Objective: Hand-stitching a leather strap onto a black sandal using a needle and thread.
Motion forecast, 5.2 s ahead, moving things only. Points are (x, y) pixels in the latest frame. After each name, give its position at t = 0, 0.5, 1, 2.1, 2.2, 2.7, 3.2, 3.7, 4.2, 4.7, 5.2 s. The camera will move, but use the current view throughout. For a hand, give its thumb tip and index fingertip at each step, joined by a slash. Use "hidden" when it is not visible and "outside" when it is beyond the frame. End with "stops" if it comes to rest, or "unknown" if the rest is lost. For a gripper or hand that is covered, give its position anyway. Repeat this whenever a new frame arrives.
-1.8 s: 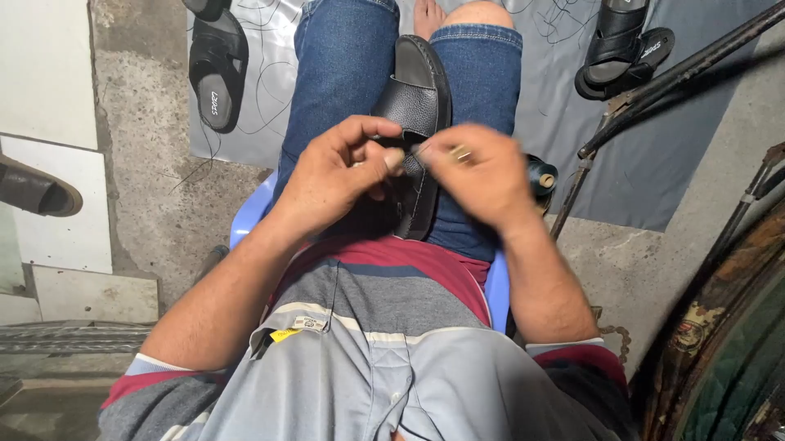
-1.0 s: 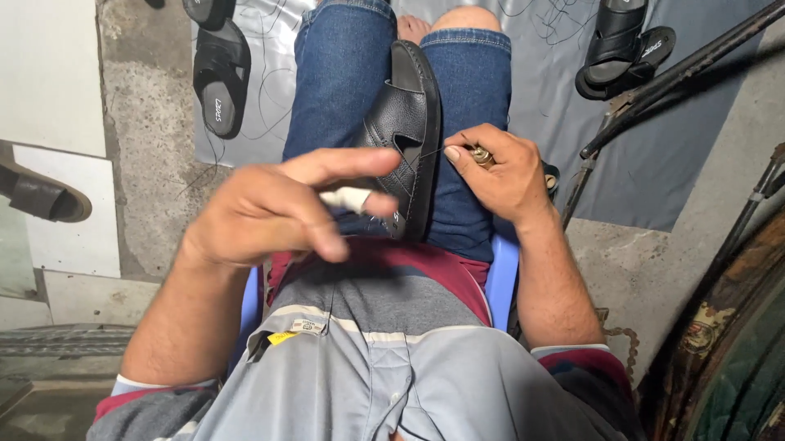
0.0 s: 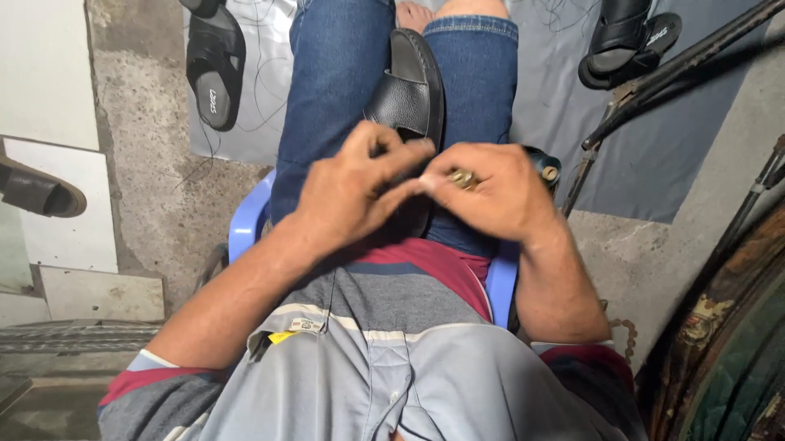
black leather sandal: (411, 116) (403, 133) (408, 118) (406, 111) (405, 113) (398, 111) (413, 121) (420, 121) (410, 130) (411, 126) (416, 123)
brass-handled stitching awl: (462, 179) (442, 148) (434, 143) (427, 137) (425, 138) (424, 134) (425, 137) (491, 118) (506, 145) (494, 143) (496, 140)
black stitching thread: (420, 175) (396, 141) (295, 125) (305, 121) (303, 119) (360, 129) (415, 139) (462, 129) (448, 143) (453, 140) (456, 137)
left hand: (416, 188)/(431, 149) (156, 102)/(150, 72) (422, 157)/(417, 145) (419, 154)/(422, 145) (419, 154)/(421, 147) (392, 169)/(400, 165) (405, 148)/(400, 117) (421, 138)/(420, 117) (385, 166)/(389, 140) (405, 157)/(400, 136) (430, 142)/(416, 145)
right hand: (424, 183)/(422, 176) (469, 163)/(445, 143) (469, 151)/(436, 137) (450, 139)/(429, 137) (447, 140)/(432, 137) (445, 145)/(439, 142) (444, 149)/(439, 140) (525, 145)/(500, 120) (465, 146)/(469, 138) (466, 139)/(465, 146) (470, 136)/(471, 144)

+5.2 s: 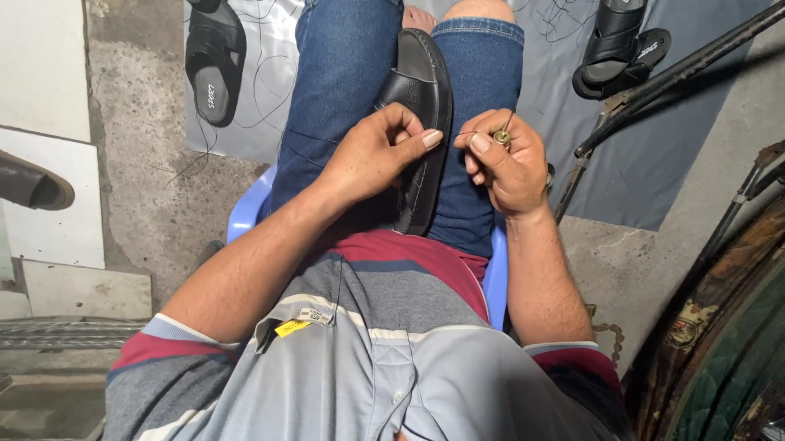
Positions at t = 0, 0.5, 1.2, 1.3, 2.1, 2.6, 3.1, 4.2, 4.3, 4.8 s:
black leather sandal: (421, 120) (416, 129) (410, 132) (408, 132) (413, 130) (413, 130) (412, 135) (427, 121) (426, 128) (410, 135)
brass-handled stitching awl: (500, 138) (501, 143) (486, 161) (469, 167) (441, 168) (722, 113) (494, 144) (493, 149) (494, 150) (535, 98)
black stitching thread: (461, 135) (456, 140) (422, 163) (408, 162) (407, 173) (450, 145) (452, 129) (440, 131) (440, 136) (530, 88)
left hand: (434, 139)/(420, 142) (393, 166)/(393, 141) (371, 173)/(361, 147) (365, 174)/(356, 151) (382, 221)/(397, 223) (327, 150)/(309, 96) (360, 176)/(352, 158) (416, 136)/(420, 122) (415, 142)/(420, 128) (104, 50)/(120, 37)
right hand: (475, 134)/(475, 142) (472, 143)/(472, 148) (452, 162)/(450, 170) (431, 168)/(425, 165) (414, 160)/(408, 155) (724, 100)/(770, 84) (467, 129)/(467, 127) (463, 131)/(455, 125) (463, 139)/(459, 132) (544, 114)/(526, 88)

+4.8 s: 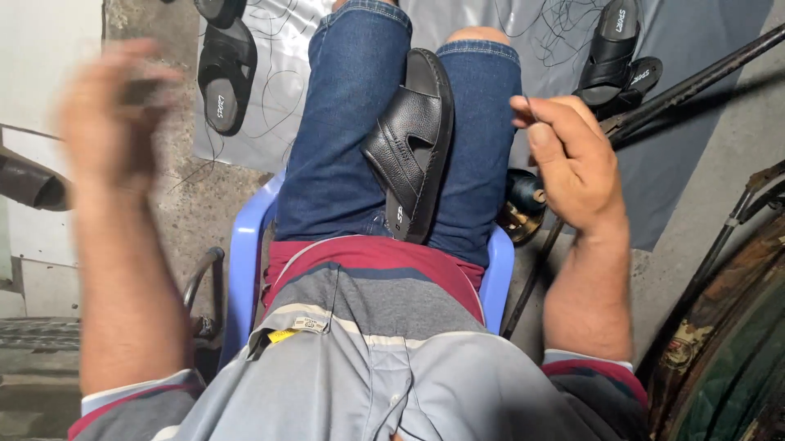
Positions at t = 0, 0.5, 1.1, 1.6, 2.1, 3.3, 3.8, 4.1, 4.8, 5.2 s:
black leather sandal: (412, 145) (417, 136) (418, 131) (416, 128) (415, 127) (421, 134) stops
brass-handled stitching awl: (530, 113) (438, 146) (438, 147) (438, 148) (436, 146) hidden (439, 145) (435, 149) (496, 164) (490, 161)
black stitching thread: (525, 104) (422, 147) (430, 152) (434, 153) (431, 152) (316, 138) (427, 147) (421, 149) (439, 155) (447, 155)
left hand: (130, 57)/(145, 46) (411, 166)/(407, 141) (423, 160)/(425, 154) (429, 158)/(435, 151) (427, 158)/(433, 149) (412, 179)/(411, 164) (417, 155)/(422, 142) (410, 159)/(401, 133) (407, 158)/(410, 140) (412, 167)/(427, 131)
right hand: (538, 128)/(521, 104) (469, 159)/(450, 145) (472, 159)/(448, 147) (466, 157)/(443, 141) (459, 148)/(441, 145) (452, 154)/(446, 149) (456, 149)/(449, 149) (452, 150)/(448, 149) (458, 166)/(456, 150) (455, 164)/(457, 163)

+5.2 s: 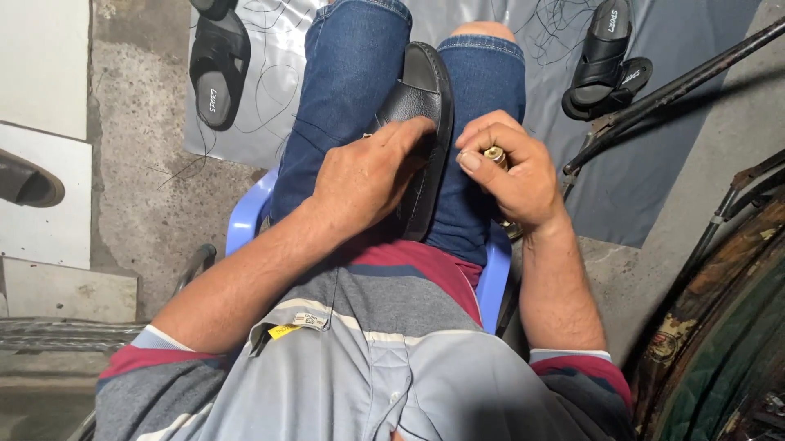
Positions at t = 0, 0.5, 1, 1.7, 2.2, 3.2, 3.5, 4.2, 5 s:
black leather sandal: (424, 129) (423, 127) (410, 137) (412, 148) (417, 146) (420, 149) (415, 131) (409, 138) (427, 127)
brass-handled stitching awl: (494, 156) (467, 160) (450, 170) (646, 129) (597, 142) (489, 172) (476, 179) (459, 198) (489, 144)
black stitching thread: (451, 149) (416, 144) (391, 153) (432, 140) (444, 150) (447, 156) (427, 158) (407, 163) (455, 128)
left hand: (416, 161)/(432, 125) (399, 148)/(406, 113) (360, 163)/(359, 130) (334, 155)/(339, 132) (380, 202)/(375, 200) (423, 187)/(399, 154) (418, 154)/(414, 144) (368, 170)/(389, 145) (416, 109)/(432, 68)
right hand: (460, 159)/(461, 157) (441, 157)/(429, 147) (434, 169)/(421, 154) (752, 48)/(740, 66) (460, 142)/(460, 137) (465, 155)/(460, 153) (449, 175)/(437, 166) (426, 189)/(418, 170) (464, 139)/(466, 125)

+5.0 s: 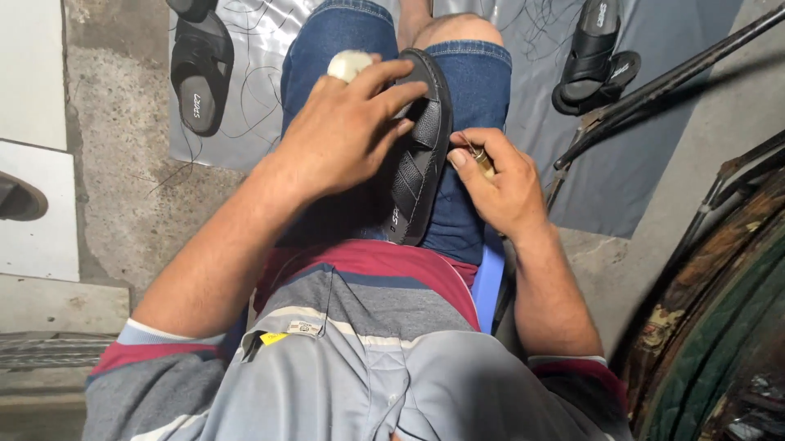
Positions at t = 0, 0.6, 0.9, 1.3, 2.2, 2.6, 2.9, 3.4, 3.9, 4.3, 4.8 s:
brass-handled stitching awl: (481, 159) (441, 147) (447, 143) (442, 143) hidden hidden hidden (444, 147) (437, 150) stops
black stitching thread: (446, 143) hidden hidden hidden hidden hidden hidden hidden (382, 134) (420, 149) (428, 153)
left hand: (407, 127)/(422, 86) (446, 112)/(423, 117) (450, 112)/(424, 116) (448, 106)/(413, 114) (456, 96)/(423, 112) (459, 99)/(430, 115) (456, 99)/(431, 114) (399, 164)/(401, 127) (415, 213)/(421, 204) (408, 166)/(414, 157) (423, 170)/(419, 148)
right hand: (456, 155)/(457, 139) (479, 164)/(448, 142) (490, 160)/(456, 140) (484, 157)/(451, 139) (461, 162)/(449, 136) (455, 155)/(459, 154) (443, 150)/(447, 143) (453, 150)/(453, 142) (450, 152)/(453, 153) (455, 149)/(442, 140) (448, 156)/(439, 141)

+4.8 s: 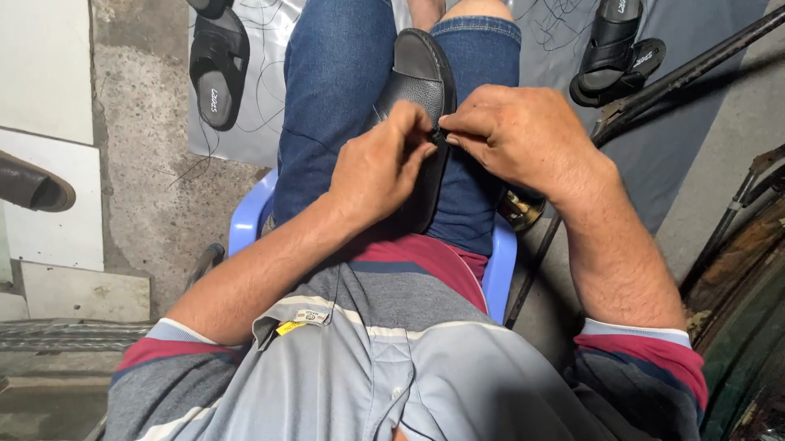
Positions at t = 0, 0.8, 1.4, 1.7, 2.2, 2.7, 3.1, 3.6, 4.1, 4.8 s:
black leather sandal: (420, 110) (421, 106) (417, 117) (420, 118) (420, 128) (410, 125) (420, 130) (418, 126) (421, 129) (430, 117)
brass-handled stitching awl: (440, 130) (473, 143) (500, 154) (486, 159) (534, 149) (474, 140) (493, 162) (490, 148) (461, 187) (455, 188)
black stitching thread: (432, 132) (466, 128) (449, 161) (441, 166) (478, 128) (420, 168) (434, 137) (436, 128) hidden hidden
left hand: (427, 151)/(422, 128) (444, 154)/(454, 107) (423, 172)/(432, 164) (421, 177)/(433, 169) (406, 175)/(417, 133) (360, 289)/(380, 305) (423, 174)/(404, 133) (410, 140)/(416, 127) (429, 191)/(420, 151) (427, 185)/(426, 149)
right hand: (452, 136)/(443, 121) (540, 155)/(486, 119) (463, 159)/(461, 144) (449, 169)/(449, 159) (516, 134)/(524, 99) (452, 128)/(446, 118) (465, 149)/(463, 139) (460, 127)/(455, 121) (441, 189)/(458, 138) (441, 180)/(460, 144)

